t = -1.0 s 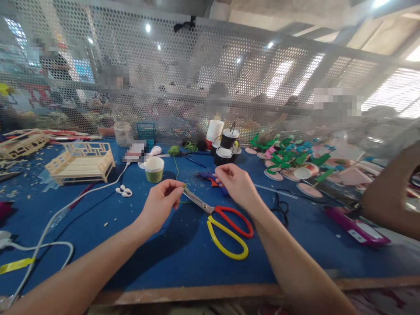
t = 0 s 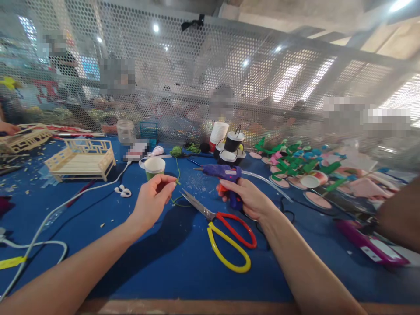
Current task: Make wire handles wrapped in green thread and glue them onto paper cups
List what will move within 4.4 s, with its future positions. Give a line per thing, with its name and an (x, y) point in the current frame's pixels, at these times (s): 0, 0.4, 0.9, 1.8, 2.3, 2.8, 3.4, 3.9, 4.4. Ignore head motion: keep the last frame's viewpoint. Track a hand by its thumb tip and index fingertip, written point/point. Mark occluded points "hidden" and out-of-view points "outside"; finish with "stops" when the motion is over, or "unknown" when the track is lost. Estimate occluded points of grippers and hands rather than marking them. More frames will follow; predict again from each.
blue hot glue gun: (224, 173) (218, 187) (217, 190) stops
right hand: (219, 181)/(219, 188) (209, 199)/(210, 209) (209, 200)/(213, 212) (208, 200)/(217, 213) (208, 201)/(219, 216) (208, 200)/(217, 215) (209, 199)/(213, 210) stops

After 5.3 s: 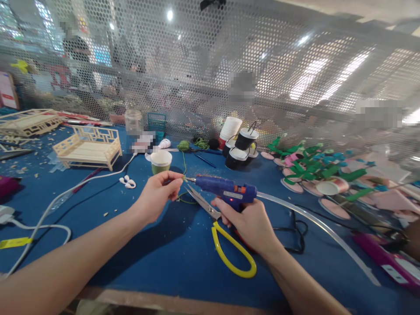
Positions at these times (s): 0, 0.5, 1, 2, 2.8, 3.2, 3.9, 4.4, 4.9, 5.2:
blue hot glue gun: (228, 189) (228, 189) (228, 187) (215, 177) (228, 180) stops
green thread-wrapped wire: (184, 178) (184, 177) (182, 175) (190, 184) (198, 195) stops
left hand: (184, 180)/(183, 179) (184, 179)/(182, 178) (182, 176)/(180, 175) (191, 186)/(188, 185) (197, 194)/(198, 194) (196, 194)/(197, 196) (195, 194)/(196, 195) (197, 194)/(195, 193) (196, 196)/(193, 203) (198, 195)/(196, 204)
right hand: (215, 199)/(217, 209) (216, 199)/(219, 210) (215, 198)/(221, 209) (217, 174)/(216, 184) (217, 179)/(200, 194) (217, 180)/(198, 193) (214, 182)/(199, 195) (217, 183)/(200, 197) (217, 184)/(201, 199) (221, 181)/(202, 198)

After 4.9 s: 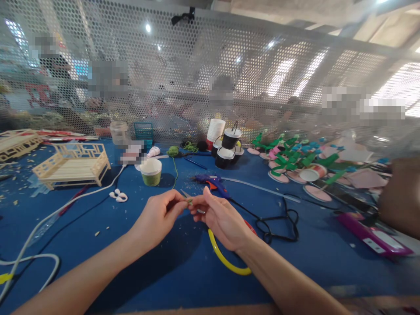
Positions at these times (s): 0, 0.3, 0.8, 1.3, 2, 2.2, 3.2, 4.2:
left hand: (187, 202)/(185, 210) (189, 202)/(188, 210) (189, 203)/(187, 213) (189, 204)/(186, 211) (191, 205)/(184, 210) (190, 204)/(183, 209) (187, 202)/(181, 207) (180, 196)/(180, 201)
right hand: (205, 188)/(192, 204) (208, 185)/(193, 204) (209, 184)/(191, 203) (211, 185)/(191, 202) (210, 185)/(189, 201) (209, 185)/(188, 198) (189, 200)/(185, 199) (200, 188)/(182, 190)

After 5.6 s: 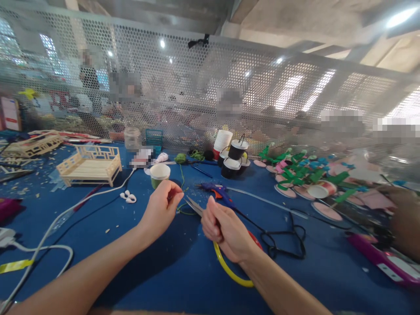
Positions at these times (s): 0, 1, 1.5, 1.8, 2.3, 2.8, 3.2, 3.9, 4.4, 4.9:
green thread-wrapped wire: (184, 193) (194, 207) (198, 211) (198, 211) (195, 209) (196, 210) (191, 206) (196, 187) (200, 190) (202, 200)
left hand: (181, 193)/(180, 195) (192, 209)/(189, 220) (195, 212)/(191, 218) (194, 212)/(191, 217) (192, 210)/(190, 213) (193, 212)/(192, 215) (190, 206)/(187, 210) (185, 194)/(184, 201) (197, 200)/(196, 209) (200, 207)/(198, 217)
right hand: (207, 197)/(213, 222) (198, 205)/(197, 207) (198, 205)/(202, 219) (206, 195)/(203, 214) (205, 199)/(202, 196) (204, 197)/(209, 217) (206, 195)/(207, 206) (224, 183)/(217, 187) (210, 196)/(210, 201) (200, 204)/(200, 203)

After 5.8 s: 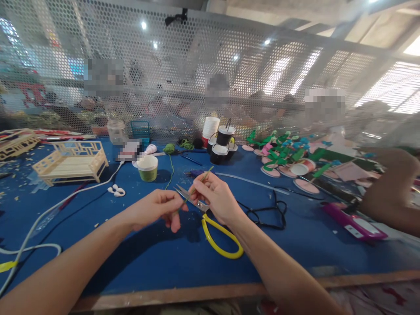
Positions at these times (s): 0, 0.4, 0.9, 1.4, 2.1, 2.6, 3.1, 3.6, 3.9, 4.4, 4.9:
left hand: (185, 200)/(184, 209) (185, 208)/(193, 206) (187, 215)/(199, 214) (185, 201)/(191, 208) (176, 183)/(180, 192) (177, 182)/(178, 192) (177, 184)/(179, 193) (175, 183)/(171, 185) (177, 189)/(173, 190) (180, 190)/(177, 189) (184, 201)/(185, 199)
right hand: (192, 182)/(196, 183) (192, 180)/(193, 186) (190, 185)/(190, 183) (187, 188)/(184, 190) (193, 183)/(188, 189) (198, 184)/(190, 191) (200, 182)/(193, 190) (200, 182)/(196, 187) (201, 182)/(199, 189) (202, 182)/(200, 186) (196, 185)/(196, 188)

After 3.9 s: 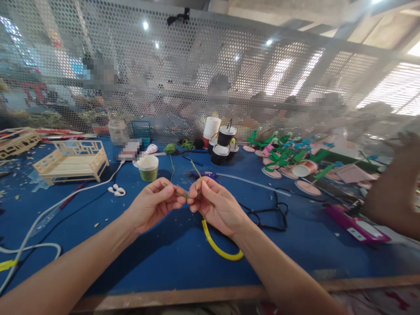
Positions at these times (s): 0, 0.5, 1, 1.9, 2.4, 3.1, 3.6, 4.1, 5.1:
green thread-wrapped wire: (191, 197) (195, 191) (194, 190) (189, 195) (183, 202) (188, 197) (188, 197) (188, 196) (180, 194)
left hand: (178, 189)/(174, 190) (181, 190)/(177, 190) (184, 202)/(185, 199) (178, 189)/(169, 195) (187, 202)/(182, 211) (187, 199)/(187, 204) (187, 203)/(186, 207) (187, 205)/(186, 208) (180, 193)/(182, 203)
right hand: (202, 183)/(200, 190) (203, 183)/(201, 186) (197, 185)/(197, 189) (191, 193)/(193, 198) (188, 201)/(181, 199) (191, 195)/(187, 195) stops

